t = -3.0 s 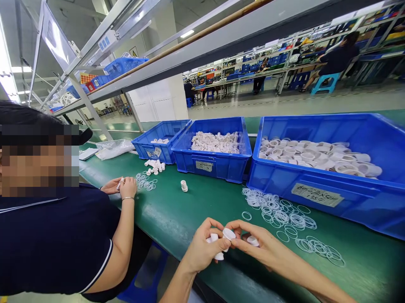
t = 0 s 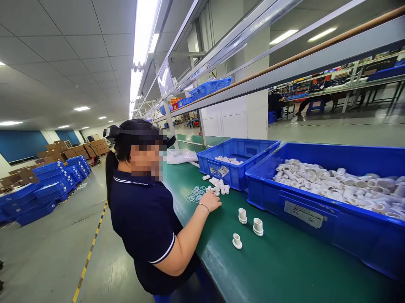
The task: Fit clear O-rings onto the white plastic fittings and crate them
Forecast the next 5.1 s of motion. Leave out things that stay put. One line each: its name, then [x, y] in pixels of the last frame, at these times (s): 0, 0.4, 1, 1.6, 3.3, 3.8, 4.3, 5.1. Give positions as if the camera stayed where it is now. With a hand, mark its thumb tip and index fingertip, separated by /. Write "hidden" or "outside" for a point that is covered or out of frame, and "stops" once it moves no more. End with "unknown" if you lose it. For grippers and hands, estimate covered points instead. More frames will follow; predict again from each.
white plastic fitting: hidden outside outside outside [241, 223] [235, 224] stops
left hand: [228, 186]/[230, 194] outside outside outside [240, 226]/[243, 223] [240, 221]/[239, 221] outside outside

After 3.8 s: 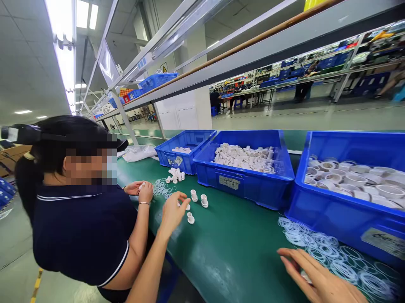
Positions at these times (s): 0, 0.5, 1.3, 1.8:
white plastic fitting: hidden [252, 274] [247, 267] [267, 280]
white plastic fitting: [306, 277] [308, 275] [312, 272] [301, 288]
left hand: [190, 202]/[189, 202] [257, 269]/[263, 274] [259, 268]/[251, 264] [280, 291]/[266, 268]
right hand: [282, 265]/[279, 256] [287, 264]/[289, 267] [288, 257]/[290, 262] [272, 268]/[274, 280]

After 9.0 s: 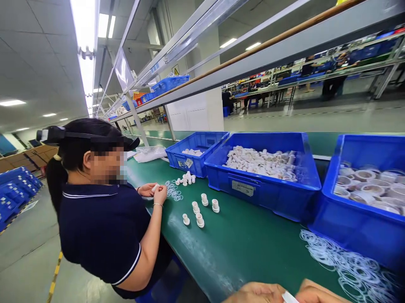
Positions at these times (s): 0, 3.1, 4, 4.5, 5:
white plastic fitting: hidden [269, 270] [295, 292] [374, 288] [318, 243]
white plastic fitting: hidden [258, 261] [289, 301] [270, 272] [262, 268]
bunch of white plastic fittings: hidden [244, 273] outside [256, 283] [249, 283]
left hand: [268, 273]/[272, 278] [248, 247]/[259, 252] [280, 277]/[285, 272] [266, 260]/[272, 262] [253, 250]/[261, 272]

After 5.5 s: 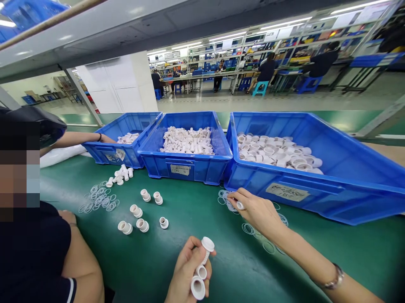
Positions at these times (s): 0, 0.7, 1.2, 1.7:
white plastic fitting: [239, 205] [245, 223] [239, 250] [246, 264]
bunch of white plastic fittings: [199, 283] [206, 284] [208, 287] [209, 289]
clear O-ring: [224, 197] [221, 216] [212, 247] [212, 246]
left hand: [202, 243]/[205, 253] [208, 245]/[208, 238] [212, 250]/[211, 240] [209, 245]/[209, 243]
right hand: [231, 198]/[230, 199] [225, 216]/[225, 221] [214, 240]/[217, 252] [221, 250]/[221, 260]

